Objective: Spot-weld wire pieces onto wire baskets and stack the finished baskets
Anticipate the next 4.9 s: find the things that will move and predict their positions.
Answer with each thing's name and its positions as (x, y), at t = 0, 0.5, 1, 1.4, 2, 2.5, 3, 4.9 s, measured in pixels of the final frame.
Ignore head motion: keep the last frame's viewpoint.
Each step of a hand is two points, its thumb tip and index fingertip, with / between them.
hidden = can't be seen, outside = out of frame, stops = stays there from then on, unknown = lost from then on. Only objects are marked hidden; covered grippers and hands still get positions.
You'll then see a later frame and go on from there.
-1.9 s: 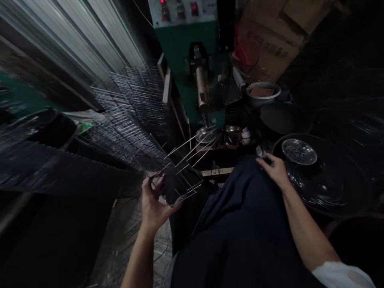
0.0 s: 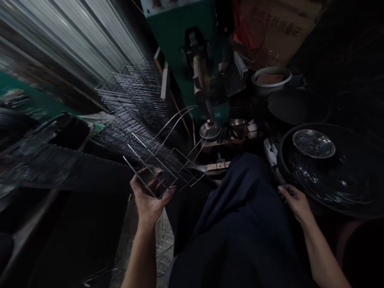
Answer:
wire basket with curved handle: (168, 156) (169, 159) (179, 163) (187, 165) (198, 154) (198, 141) (194, 138) (195, 133)
small wire piece: (280, 188) (285, 195) (284, 194) (284, 192) (232, 139) (215, 130) (208, 126) hidden
right hand: (279, 187)/(279, 190) (284, 194)/(284, 195) (285, 194)/(283, 191) (284, 193)/(282, 187) (237, 144)/(229, 141) (220, 132)/(212, 131) (213, 128)/(205, 126) unknown

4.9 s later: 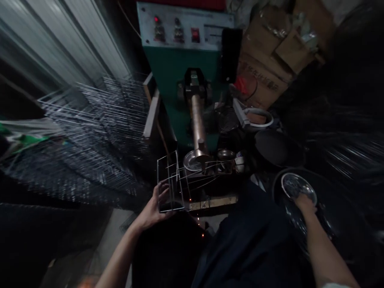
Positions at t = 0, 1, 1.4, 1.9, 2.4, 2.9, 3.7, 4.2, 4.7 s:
wire basket with curved handle: (185, 178) (179, 187) (170, 191) (170, 184) (167, 175) (162, 170) (165, 162) (160, 157) (157, 158)
small wire piece: hidden (251, 187) (210, 186) (207, 177) (206, 174) (205, 171) hidden hidden hidden
left hand: (175, 209)/(166, 181) (172, 241)/(152, 196) (159, 248)/(138, 199) (150, 243)/(124, 193) (148, 233)/(119, 185) (146, 230)/(117, 182) (148, 220)/(119, 173) (139, 205)/(117, 162) (140, 207)/(119, 163)

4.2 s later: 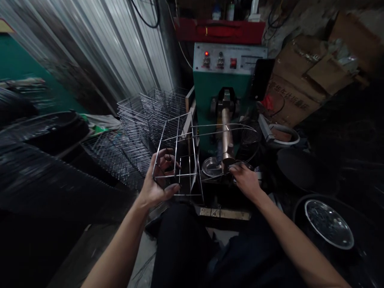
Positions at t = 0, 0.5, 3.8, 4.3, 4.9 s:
wire basket with curved handle: (193, 154) (192, 155) hidden hidden (220, 199)
bent wire hook: hidden hidden hidden outside (265, 187)
right hand: (236, 173)/(230, 171) (238, 174)/(231, 173) outside/(348, 287) outside (267, 186)/(277, 196)

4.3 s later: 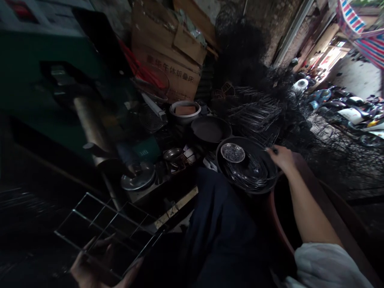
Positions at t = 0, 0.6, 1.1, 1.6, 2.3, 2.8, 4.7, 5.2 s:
wire basket with curved handle: hidden (136, 209) (130, 204) (130, 198) (134, 194) (133, 189) (130, 183) (131, 183)
bent wire hook: (268, 149) (176, 162) (174, 162) (170, 158) (167, 160) (165, 158) hidden hidden
right hand: (266, 149)/(269, 151) (173, 161)/(189, 162) (171, 161)/(185, 163) (168, 160)/(180, 161) (165, 160)/(176, 161) (164, 156)/(177, 157) (241, 177)/(241, 175) (256, 152)/(259, 152)

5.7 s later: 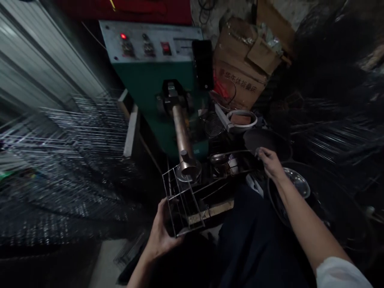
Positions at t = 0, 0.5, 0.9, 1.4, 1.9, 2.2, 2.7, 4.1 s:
wire basket with curved handle: (193, 194) (197, 211) (197, 209) (198, 203) (197, 199) (196, 197) (196, 196) (208, 231)
bent wire hook: (257, 152) (233, 170) (228, 170) (226, 170) (224, 169) (223, 167) (223, 167) hidden
left hand: (186, 225)/(172, 196) (188, 248)/(172, 212) (194, 247)/(177, 209) (192, 241)/(177, 205) (191, 235)/(175, 200) (192, 233)/(175, 198) (192, 230)/(177, 195) outside/(180, 239)
right hand: (255, 149)/(257, 157) (234, 173)/(239, 178) (229, 171)/(240, 176) (226, 170)/(238, 174) (223, 168)/(233, 171) (223, 166)/(231, 170) (223, 166)/(233, 170) (234, 202)/(238, 197)

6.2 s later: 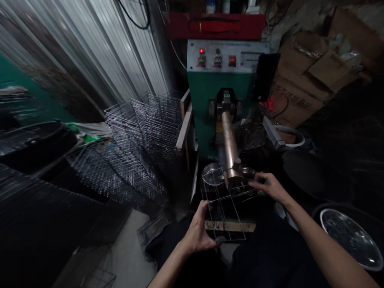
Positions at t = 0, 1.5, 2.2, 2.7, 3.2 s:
wire basket with curved handle: (226, 206) (224, 196) (228, 199) outside (244, 283)
left hand: (221, 241)/(211, 201) (220, 226)/(211, 191) (224, 237)/(212, 202) unknown
right hand: (248, 182)/(256, 186) (244, 181)/(250, 186) (263, 181)/(261, 177) (270, 212)/(263, 211) unknown

